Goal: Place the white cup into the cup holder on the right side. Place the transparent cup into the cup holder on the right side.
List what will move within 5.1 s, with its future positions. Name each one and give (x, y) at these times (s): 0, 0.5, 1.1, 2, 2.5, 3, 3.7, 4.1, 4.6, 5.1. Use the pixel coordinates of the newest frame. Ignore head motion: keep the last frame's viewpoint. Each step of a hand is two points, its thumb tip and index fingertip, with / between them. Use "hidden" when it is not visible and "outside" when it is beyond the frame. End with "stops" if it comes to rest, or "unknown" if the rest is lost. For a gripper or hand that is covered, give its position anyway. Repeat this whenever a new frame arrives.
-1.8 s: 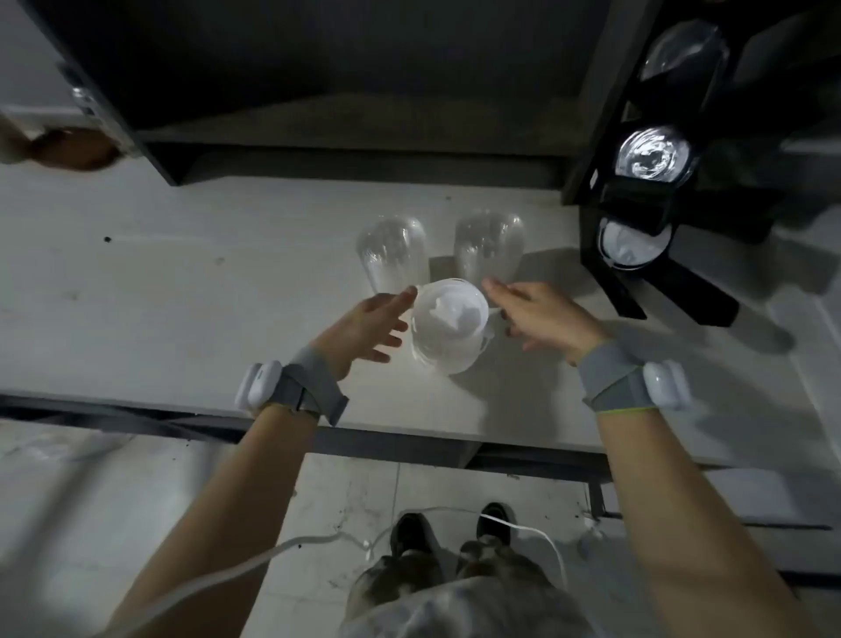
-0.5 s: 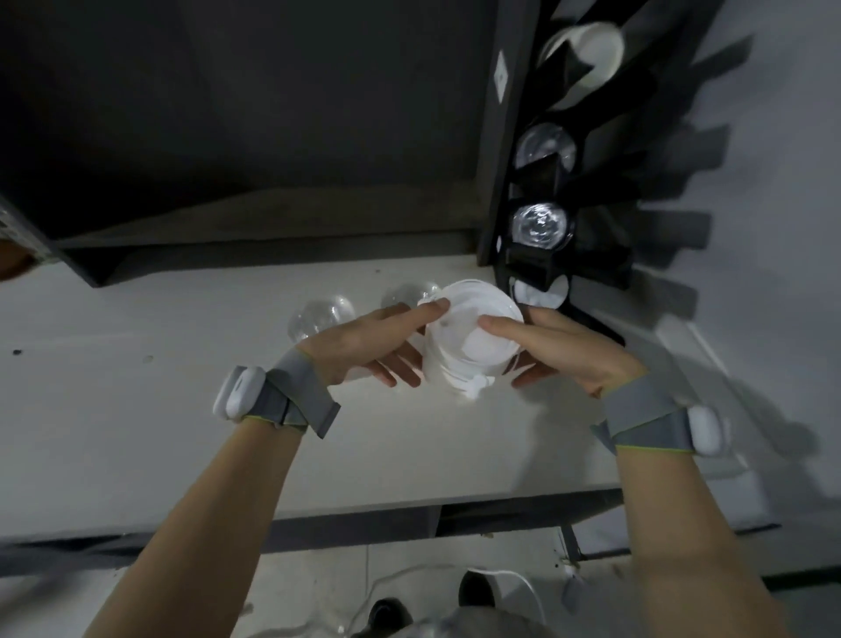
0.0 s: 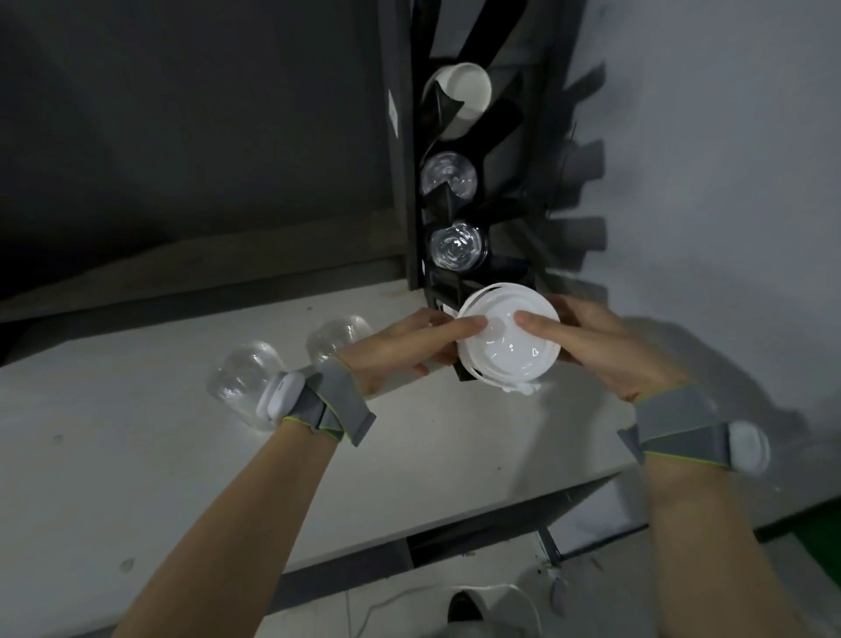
white plastic cup: (509, 337) (502, 335) (488, 330) (487, 324) stops
transparent plastic cup: (339, 341) (339, 341) (339, 341) (339, 341) (339, 341) (339, 341) (348, 359) (353, 355) (358, 287) (488, 235)
left hand: (484, 322)/(473, 337) (494, 323)/(489, 325) (477, 329)/(466, 331) (450, 333)/(437, 336) (354, 358)/(341, 364) (310, 348)/(316, 373) (317, 334)/(325, 362) (331, 331)/(336, 359) (341, 273)/(334, 281) (484, 213)/(454, 211)
right hand: (517, 317)/(515, 310) (511, 318)/(509, 316) (497, 317)/(508, 314) (510, 326)/(545, 345) (380, 354)/(390, 361) (355, 308)/(370, 332) (330, 322)/(349, 345) (331, 319)/(349, 346) (338, 248)/(349, 271) (487, 198)/(472, 213)

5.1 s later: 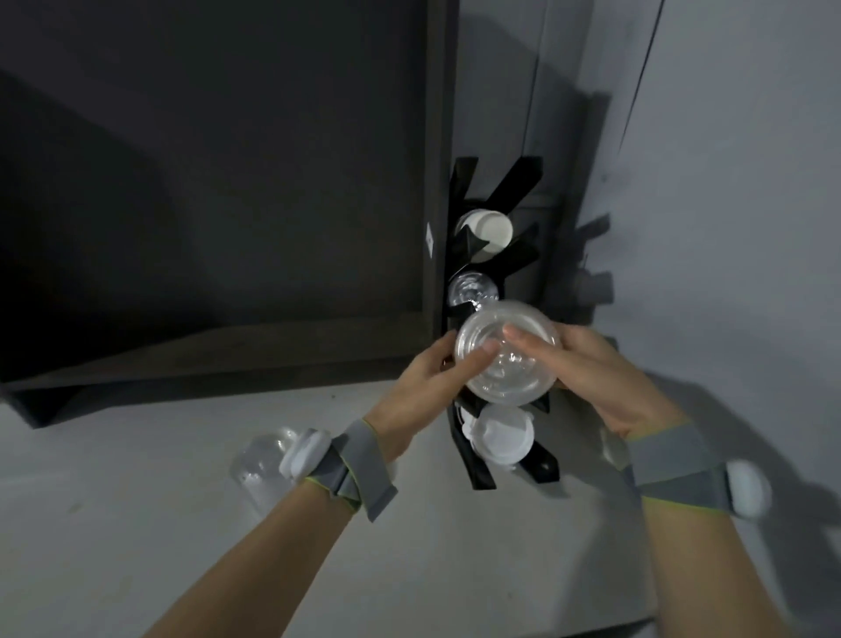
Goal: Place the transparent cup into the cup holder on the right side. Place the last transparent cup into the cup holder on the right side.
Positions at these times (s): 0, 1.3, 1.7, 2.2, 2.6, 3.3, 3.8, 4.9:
transparent plastic cup: (506, 351) (492, 369) (493, 366) (488, 357) (497, 360) stops
transparent plastic cup: (267, 468) (267, 468) (267, 468) (267, 468) (267, 468) (275, 469) (279, 468) (529, 268)
left hand: (502, 341)/(477, 329) (496, 350)/(462, 344) (490, 360)/(474, 362) (421, 365)/(414, 377) (268, 415)/(256, 428) (249, 445)/(243, 463) (271, 438)/(275, 456) (521, 259)/(502, 250)
right hand: (505, 328)/(492, 336) (501, 341)/(498, 342) (499, 353)/(506, 364) (472, 354)/(489, 364) (312, 419)/(333, 426) (275, 433)/(314, 431) (266, 430)/(285, 458) (536, 238)/(524, 246)

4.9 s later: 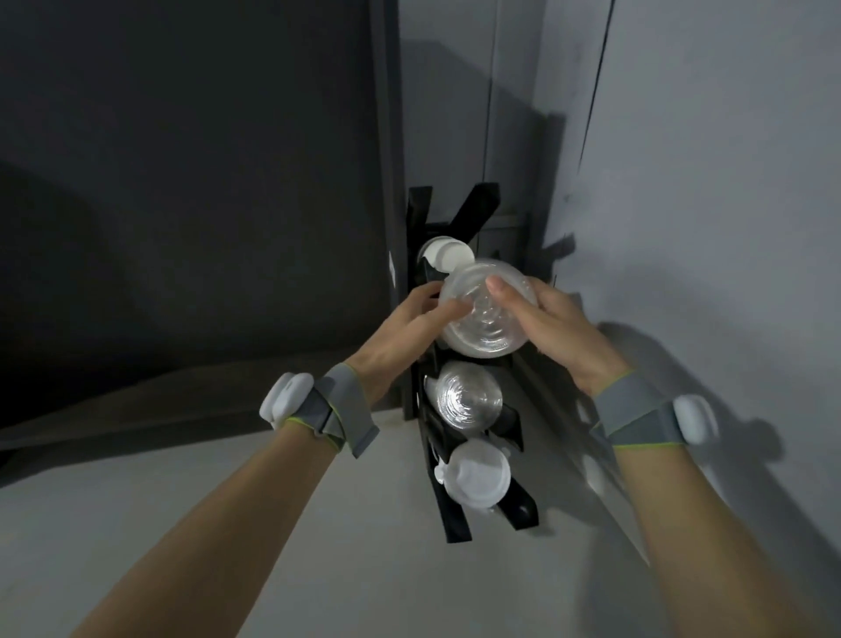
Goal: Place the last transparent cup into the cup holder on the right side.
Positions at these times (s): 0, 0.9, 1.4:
transparent plastic cup: (486, 308) (458, 321) (456, 322)
left hand: (476, 300)/(459, 286) (447, 323)/(443, 319) (449, 320)/(441, 325)
right hand: (491, 276)/(482, 281) (465, 317)/(473, 322) (464, 318)/(474, 333)

